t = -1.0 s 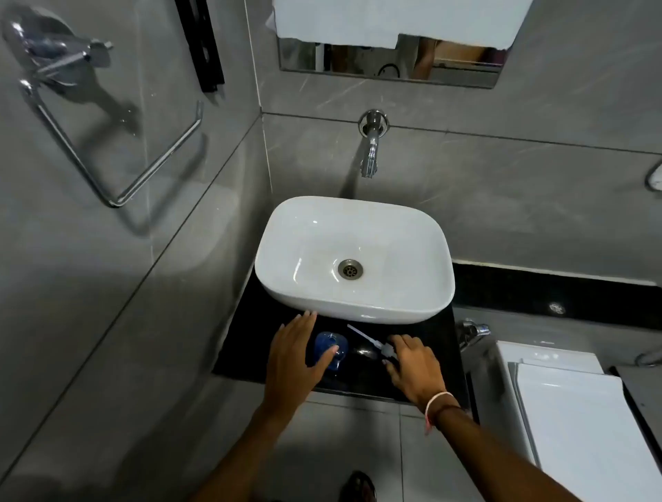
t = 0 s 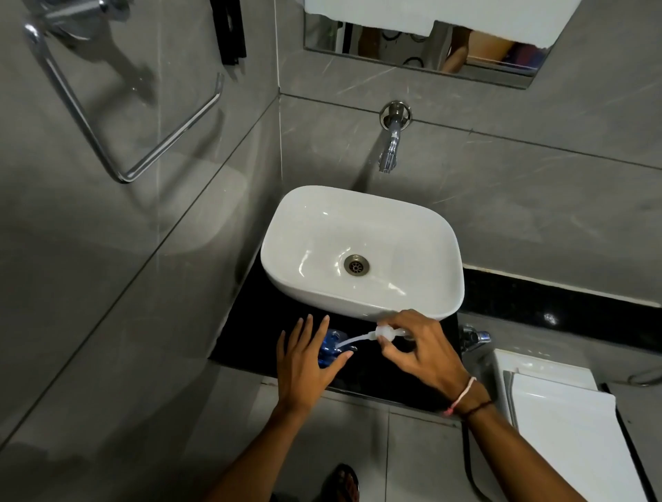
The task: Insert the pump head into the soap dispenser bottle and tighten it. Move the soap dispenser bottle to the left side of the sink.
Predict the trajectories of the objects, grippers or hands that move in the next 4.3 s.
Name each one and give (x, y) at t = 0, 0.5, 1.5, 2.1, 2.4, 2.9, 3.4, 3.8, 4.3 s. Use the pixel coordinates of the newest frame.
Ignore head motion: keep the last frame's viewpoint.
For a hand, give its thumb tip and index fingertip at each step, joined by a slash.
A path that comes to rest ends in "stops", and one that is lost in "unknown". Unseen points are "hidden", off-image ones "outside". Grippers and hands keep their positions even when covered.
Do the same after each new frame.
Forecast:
white soap pump head with tube: (384, 332) (364, 322) (336, 332) stops
left hand: (349, 351)/(324, 319) (348, 353)/(322, 320) (342, 357)/(324, 322) (341, 359)/(326, 320) (341, 357)/(325, 319) (342, 359)/(326, 325) (342, 362)/(323, 331) (341, 363)/(321, 333) (353, 356)/(329, 323)
right hand: (382, 339)/(379, 331) (360, 331)/(358, 323) (335, 348)/(343, 334) (333, 350)/(342, 333) (328, 348)/(338, 328) (334, 342)/(331, 328) (334, 339)/(332, 328) (334, 339)/(333, 330) (360, 338)/(385, 291)

